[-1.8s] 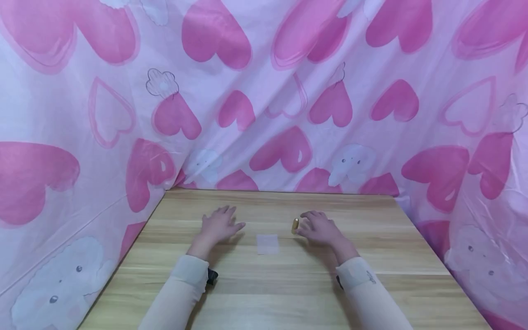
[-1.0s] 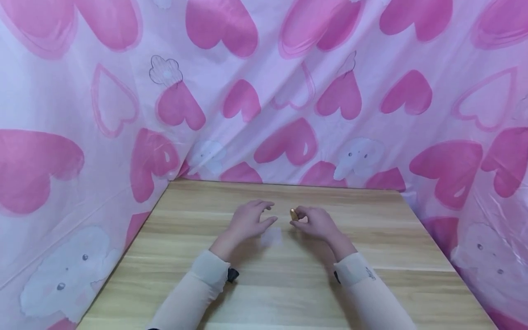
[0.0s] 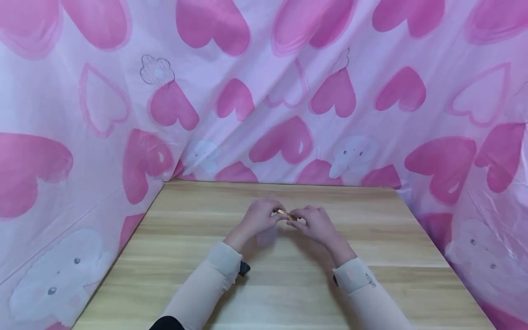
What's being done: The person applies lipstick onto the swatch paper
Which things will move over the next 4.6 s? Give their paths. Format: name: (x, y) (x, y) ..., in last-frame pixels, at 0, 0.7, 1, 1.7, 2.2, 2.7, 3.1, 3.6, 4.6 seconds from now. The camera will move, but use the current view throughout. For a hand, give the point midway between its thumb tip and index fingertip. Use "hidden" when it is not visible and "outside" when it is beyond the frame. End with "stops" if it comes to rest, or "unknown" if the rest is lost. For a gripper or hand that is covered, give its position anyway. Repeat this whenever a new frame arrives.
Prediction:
gold lipstick tube: (290, 216) (300, 209) (299, 205) (290, 199) (286, 202) (286, 204) (284, 202) (282, 203) (281, 216)
left hand: (287, 216) (274, 219) (281, 204) (292, 197) (285, 199) (284, 195) (282, 195) (280, 197) (262, 232)
right hand: (289, 222) (300, 214) (298, 208) (289, 208) (286, 210) (285, 206) (283, 208) (282, 207) (281, 220)

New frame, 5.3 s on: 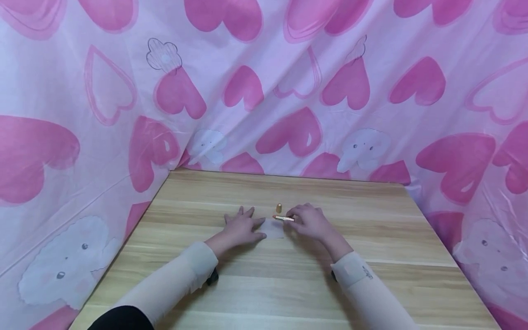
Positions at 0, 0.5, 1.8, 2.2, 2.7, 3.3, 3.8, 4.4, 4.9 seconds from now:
gold lipstick tube: (285, 219) (280, 221) (278, 229) (278, 228) (282, 220) (284, 222) (284, 227) (284, 229) (287, 218)
right hand: (287, 221) (282, 225) (277, 233) (278, 232) (280, 223) (281, 225) (284, 232) (284, 235) (287, 223)

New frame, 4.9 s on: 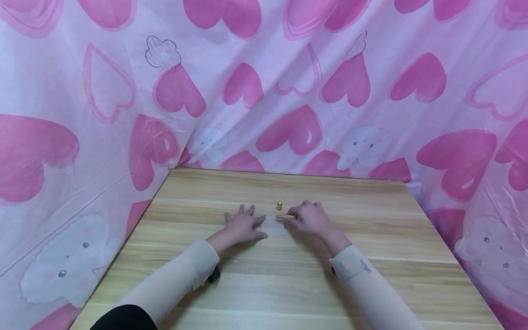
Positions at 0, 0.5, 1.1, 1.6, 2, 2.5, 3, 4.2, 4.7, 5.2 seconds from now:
gold lipstick tube: (287, 216) (288, 222) (288, 226) (288, 221) (290, 213) (288, 198) (286, 195) (288, 195) (290, 200) (292, 202)
right hand: (287, 221) (288, 226) (289, 231) (290, 225) (290, 216) (290, 203) (287, 200) (286, 202) (292, 208) (292, 212)

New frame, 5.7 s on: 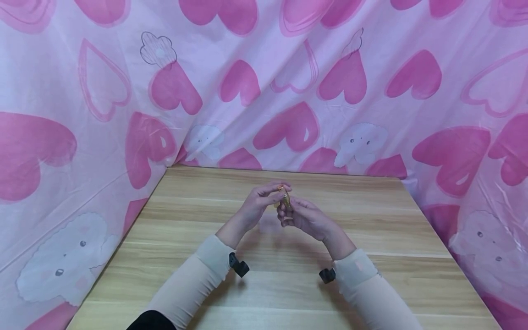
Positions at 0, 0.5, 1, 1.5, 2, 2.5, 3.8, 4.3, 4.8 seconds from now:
gold lipstick tube: (287, 199) (286, 196) (286, 195) (293, 191) (297, 189) (297, 189) (293, 192) (290, 194) (288, 198)
gold lipstick cap: (276, 204) (276, 204) (276, 204) (276, 204) (277, 203) (278, 202) (283, 182) (283, 187) (283, 189)
left hand: (289, 193) (287, 190) (286, 189) (286, 186) (280, 201) (280, 204) (283, 180) (288, 188) (289, 189)
right hand: (286, 206) (286, 204) (286, 203) (294, 196) (299, 194) (298, 194) (295, 198) (292, 200) (289, 203)

